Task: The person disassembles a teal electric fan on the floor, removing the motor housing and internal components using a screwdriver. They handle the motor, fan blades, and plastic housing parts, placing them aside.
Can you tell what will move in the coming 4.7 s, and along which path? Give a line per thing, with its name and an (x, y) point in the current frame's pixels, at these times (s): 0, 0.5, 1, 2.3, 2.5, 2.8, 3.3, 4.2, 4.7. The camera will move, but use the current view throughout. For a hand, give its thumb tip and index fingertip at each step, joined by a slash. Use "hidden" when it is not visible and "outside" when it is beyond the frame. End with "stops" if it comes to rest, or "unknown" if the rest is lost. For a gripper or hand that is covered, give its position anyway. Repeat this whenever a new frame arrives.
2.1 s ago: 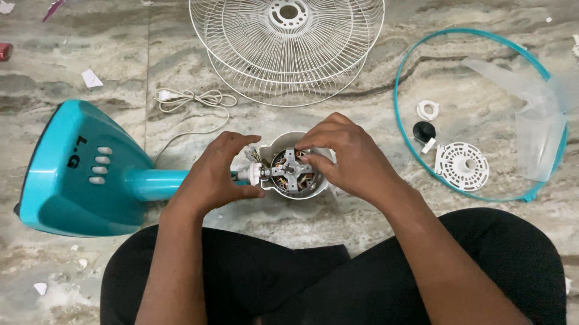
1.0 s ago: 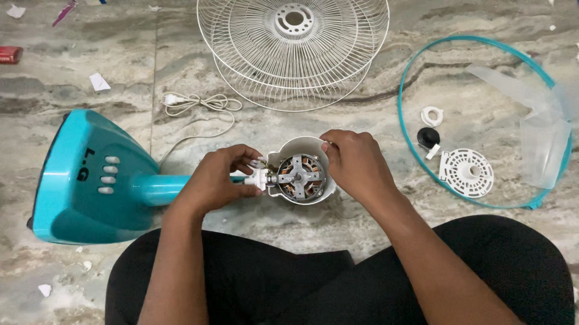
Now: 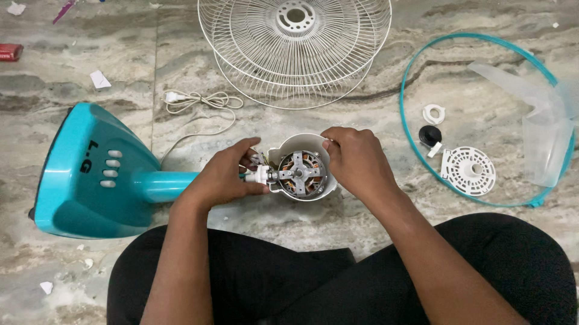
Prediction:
left hand: (267, 194)/(262, 146) (265, 185)/(264, 161) (264, 173)/(265, 156) (255, 158)/(261, 151) (264, 171)/(264, 154) (258, 159)/(260, 152) (225, 139)/(235, 123) (262, 156)/(263, 144) (233, 153)/(253, 138)

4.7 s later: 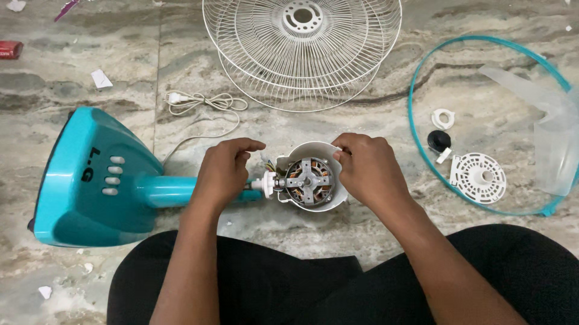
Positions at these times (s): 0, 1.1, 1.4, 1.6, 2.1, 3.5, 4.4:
teal electric fan body: (124, 183) (122, 183) (123, 184) (127, 182) (134, 182) (113, 174) (115, 175)
left hand: (240, 158)/(260, 142) (250, 172)/(270, 136) (289, 213)/(295, 144) (288, 209)/(295, 148) (288, 209)/(292, 144) (288, 203)/(293, 149) (291, 205)/(290, 148)
right hand: (337, 154)/(334, 149) (336, 153)/(333, 148) (335, 154)/(333, 147) (335, 153)/(333, 145) (305, 172)/(307, 147) (305, 172)/(303, 164) (307, 170)/(305, 164)

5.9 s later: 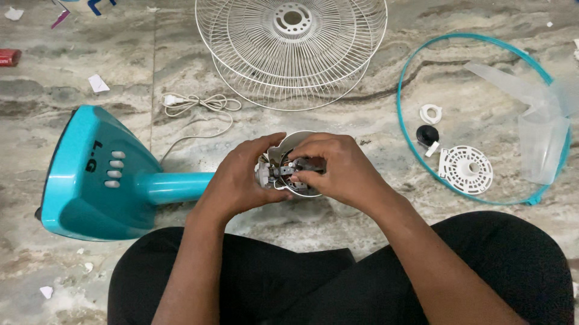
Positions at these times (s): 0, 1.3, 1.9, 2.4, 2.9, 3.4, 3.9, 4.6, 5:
teal electric fan body: (126, 180) (128, 185) (132, 187) (135, 187) (137, 188) (134, 188) (121, 189) stops
white motor housing with motor: (296, 166) (324, 173) (331, 180) (323, 182) (320, 183) (314, 181) (307, 190) stops
white perforated motor cover: (466, 170) (466, 170) (466, 170) (466, 170) (448, 174) (463, 145) (391, 147) (301, 153) (295, 158)
left hand: (289, 202)/(281, 135) (293, 178)/(295, 155) (300, 184)/(291, 149) (297, 184)/(289, 147) (278, 161)/(280, 145) (272, 159)/(279, 145) (272, 149)/(274, 136) (260, 151)/(253, 127) (261, 162)/(255, 140)
right hand: (295, 182)/(291, 159) (371, 142)/(369, 137) (419, 126)/(415, 123) (434, 152)/(449, 141) (442, 167)/(461, 146) (464, 126)/(472, 113) (377, 102)/(376, 90) (313, 126)/(305, 105) (308, 209)/(293, 132)

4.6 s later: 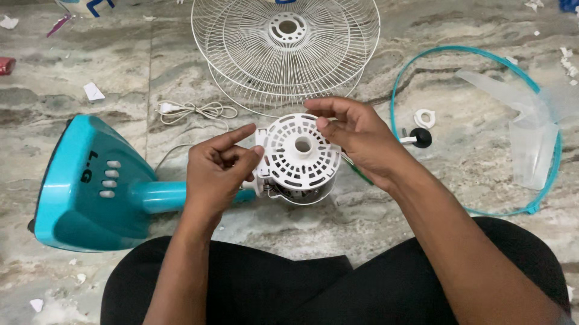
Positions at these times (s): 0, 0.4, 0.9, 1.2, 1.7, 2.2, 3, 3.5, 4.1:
teal electric fan body: (121, 189) (121, 189) (121, 189) (123, 184) (122, 182) (123, 183) (125, 185) (107, 182) (120, 178)
white perforated motor cover: (300, 151) (294, 155) (300, 127) (296, 144) (292, 161) (292, 167) (283, 173) (284, 167) (298, 161)
left hand: (261, 151)/(254, 128) (261, 162)/(255, 141) (268, 174)/(269, 154) (285, 183)/(285, 165) (282, 166)/(273, 155) (278, 165)/(271, 146) (247, 174)/(271, 146) (291, 204)/(276, 139) (311, 209)/(287, 134)
right hand: (312, 127)/(304, 107) (307, 208)/(292, 134) (314, 186)/(307, 112) (315, 202)/(295, 132) (317, 216)/(292, 152) (313, 213)/(295, 155) (287, 192)/(287, 173) (294, 168)/(291, 161) (304, 164)/(299, 158)

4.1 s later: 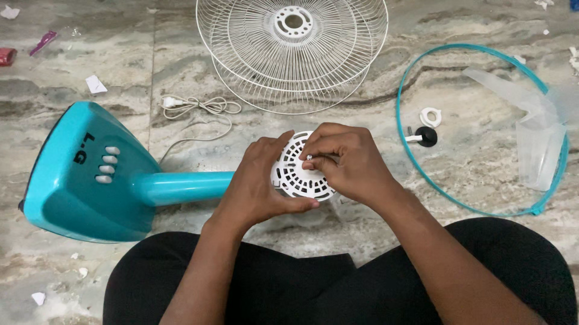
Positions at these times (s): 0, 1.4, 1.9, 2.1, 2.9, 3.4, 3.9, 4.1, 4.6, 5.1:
teal electric fan body: (119, 179) (127, 182) (129, 180) (121, 182) (118, 184) (122, 185) (126, 189) stops
white perforated motor cover: (306, 164) (307, 169) (306, 169) (305, 169) (313, 166) (316, 163) (317, 163) (319, 163) (316, 163) (313, 160)
left hand: (315, 209)/(290, 132) (313, 211)/(289, 137) (315, 210)/(293, 136) (311, 211)/(292, 136) (323, 210)/(295, 132) (323, 203)/(297, 126) (327, 204)/(301, 131) (327, 204)/(299, 130) (322, 202)/(299, 129) (320, 202)/(293, 129)
right hand: (309, 164)/(303, 158) (330, 152)/(329, 154) (297, 177)/(298, 168) (300, 175)/(301, 165) (317, 161)/(309, 152) (315, 161)/(307, 152) (317, 168)/(305, 143) (363, 132)/(353, 118) (340, 156)/(331, 152) (341, 140)/(330, 150)

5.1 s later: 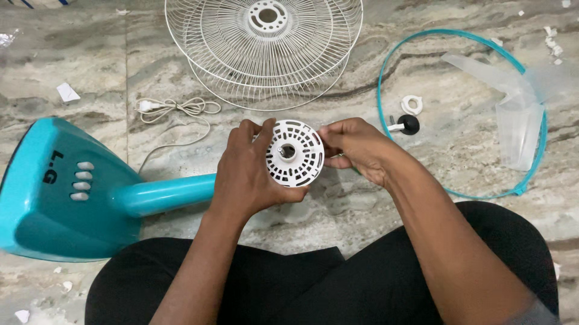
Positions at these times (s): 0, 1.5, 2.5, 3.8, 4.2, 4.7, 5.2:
teal electric fan body: (97, 195) (97, 191) (92, 191) (100, 186) stops
left hand: (301, 194)/(269, 123) (294, 127)/(285, 119) (275, 185)/(264, 130) (299, 199)/(279, 128) (303, 187)/(281, 126) (302, 184)/(279, 118) (297, 181)/(277, 119)
right hand: (318, 132)/(309, 142) (319, 130)/(321, 132) (319, 128)/(321, 132) (324, 121)/(325, 129) (325, 125)/(320, 133) (321, 128)/(317, 135) (322, 159)/(307, 129)

